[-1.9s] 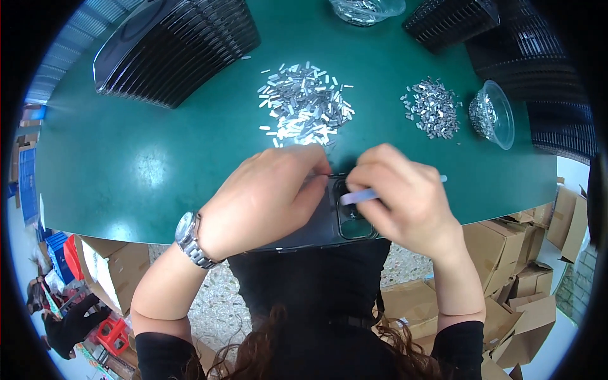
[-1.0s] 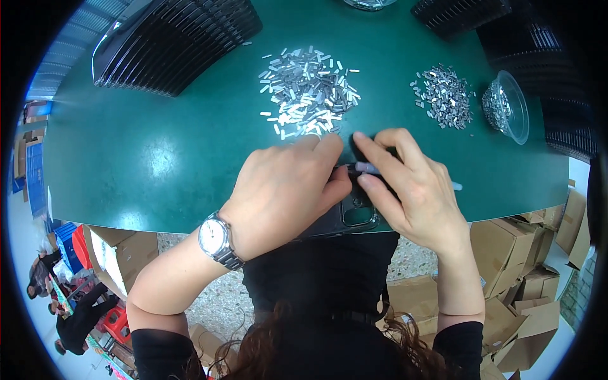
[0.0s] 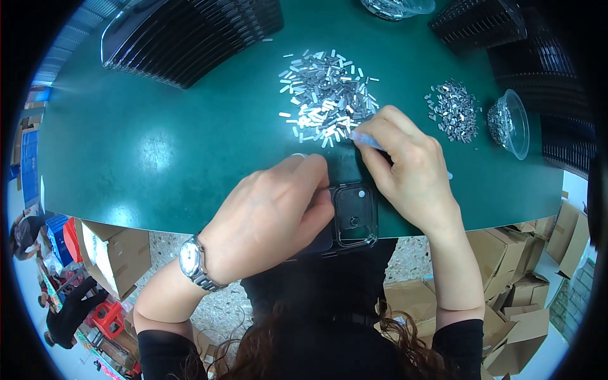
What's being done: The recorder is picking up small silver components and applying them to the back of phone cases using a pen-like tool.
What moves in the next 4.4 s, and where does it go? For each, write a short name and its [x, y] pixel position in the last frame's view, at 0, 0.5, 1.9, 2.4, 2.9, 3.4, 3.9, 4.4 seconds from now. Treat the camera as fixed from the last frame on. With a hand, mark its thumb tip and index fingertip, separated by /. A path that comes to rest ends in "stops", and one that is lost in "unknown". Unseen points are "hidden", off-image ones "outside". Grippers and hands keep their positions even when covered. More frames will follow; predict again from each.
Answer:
light blue pen-like tool: [401, 156] [393, 147] [393, 184] [388, 189] [435, 185] [405, 140] [415, 143] [395, 139]
clear dark phone case: [302, 221] [301, 219] [307, 215] [303, 213] [307, 205] outside outside [145, 5]
left hand: [319, 197]/[312, 187] [319, 189]/[314, 184] [320, 183]/[306, 176] [305, 179]/[299, 174] [320, 247]/[296, 189] [176, 24]/outside unknown
right hand: [365, 144]/[360, 134] [364, 142]/[365, 134] [349, 185]/[353, 170] [340, 186]/[344, 174] [381, 185]/[396, 165] [359, 160]/[346, 149] [356, 159]/[350, 147] [347, 163]/[336, 146]

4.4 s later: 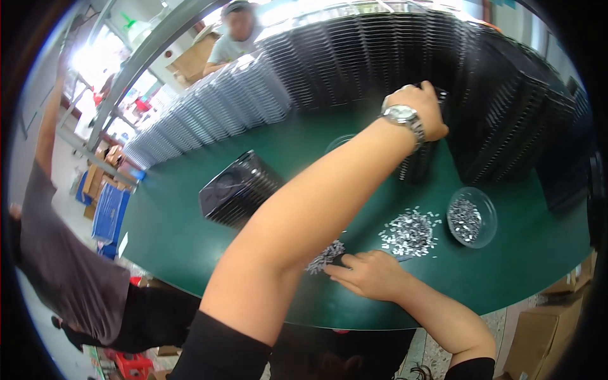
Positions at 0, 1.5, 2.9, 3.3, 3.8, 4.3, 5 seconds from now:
light blue pen-like tool: [372, 264] [374, 252] [357, 292] [367, 290] [366, 299] [410, 279] [418, 263]
clear dark phone case: [427, 106] [313, 313] [314, 311] [312, 310] [310, 311] [316, 310] [319, 309]
left hand: [443, 130]/[419, 92] [321, 296]/[324, 294] [321, 292]/[317, 289] [325, 293]/[315, 291] [322, 297]/[315, 292] [320, 297]/[324, 291] [326, 291]/[327, 290]
right hand: [336, 282]/[330, 272] [356, 253]/[358, 248] [341, 294]/[341, 288] [344, 293]/[345, 280] [340, 300]/[336, 288] [395, 272]/[392, 256] [401, 255]/[401, 250]

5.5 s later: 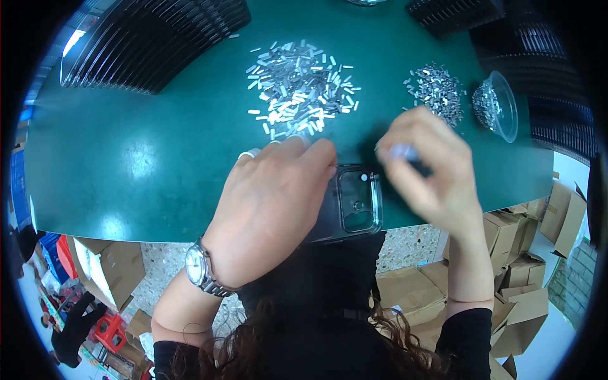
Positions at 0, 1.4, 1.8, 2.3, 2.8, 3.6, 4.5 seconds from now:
light blue pen-like tool: [423, 161] [401, 184] [400, 174] [424, 196] [432, 167] [383, 143] [364, 146]
clear dark phone case: [308, 204] [300, 206] [302, 207] [312, 228] [309, 208] hidden hidden
left hand: [323, 170]/[319, 167] [327, 174]/[316, 169] [329, 176]/[316, 169] [325, 248]/[318, 190] [318, 215]/[301, 196] unknown
right hand: [386, 159]/[385, 148] [352, 179]/[360, 177] [354, 182]/[362, 175] [363, 199]/[374, 182] [361, 172]/[380, 146] [333, 163]/[340, 150] [321, 163]/[338, 157]

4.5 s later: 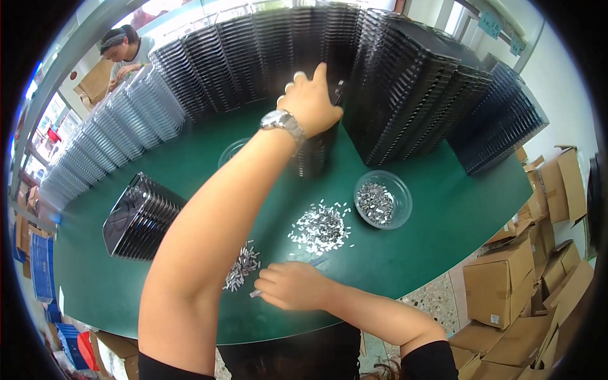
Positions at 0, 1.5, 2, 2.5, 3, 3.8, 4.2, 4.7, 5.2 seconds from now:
light blue pen-like tool: [290, 276] [333, 247] [330, 241] [334, 241] [296, 288] [309, 294] [306, 300] [305, 295] [307, 266]
clear dark phone case: [323, 98] [256, 322] [257, 321] [257, 320] [256, 320] [256, 324] [254, 324] [257, 321] [253, 326]
left hand: [337, 111]/[318, 67] [259, 298]/[258, 297] [259, 298]/[259, 297] [260, 295]/[259, 296] [260, 295]/[259, 294] [268, 305]/[258, 302] [266, 305]/[258, 302] [265, 303]/[257, 301] [253, 312]/[254, 308]
right hand: [264, 294]/[271, 288] [311, 244]/[313, 238] [312, 241]/[314, 235] [313, 244]/[309, 239] [280, 297]/[275, 294] [285, 304]/[277, 289] [280, 305]/[279, 297] [280, 305]/[283, 302] [285, 268]/[276, 257]

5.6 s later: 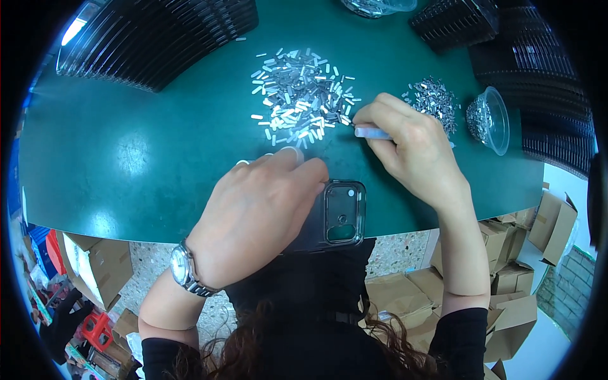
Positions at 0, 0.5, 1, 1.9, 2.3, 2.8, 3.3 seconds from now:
light blue pen-like tool: [403, 139] [399, 144] [375, 189] [381, 187] [411, 202] [399, 159] [393, 159]
clear dark phone case: [293, 217] [295, 217] [295, 217] [289, 212] [294, 228] outside outside
left hand: [311, 187]/[310, 184] [307, 184]/[301, 176] [303, 181]/[298, 176] [307, 183]/[296, 176] [320, 256]/[295, 202] [192, 62]/outside unknown
right hand: [367, 133]/[362, 123] [366, 136]/[365, 127] [338, 185]/[343, 181] [332, 186]/[348, 186] [345, 205]/[354, 193] [353, 154]/[354, 132] [345, 157]/[352, 138]

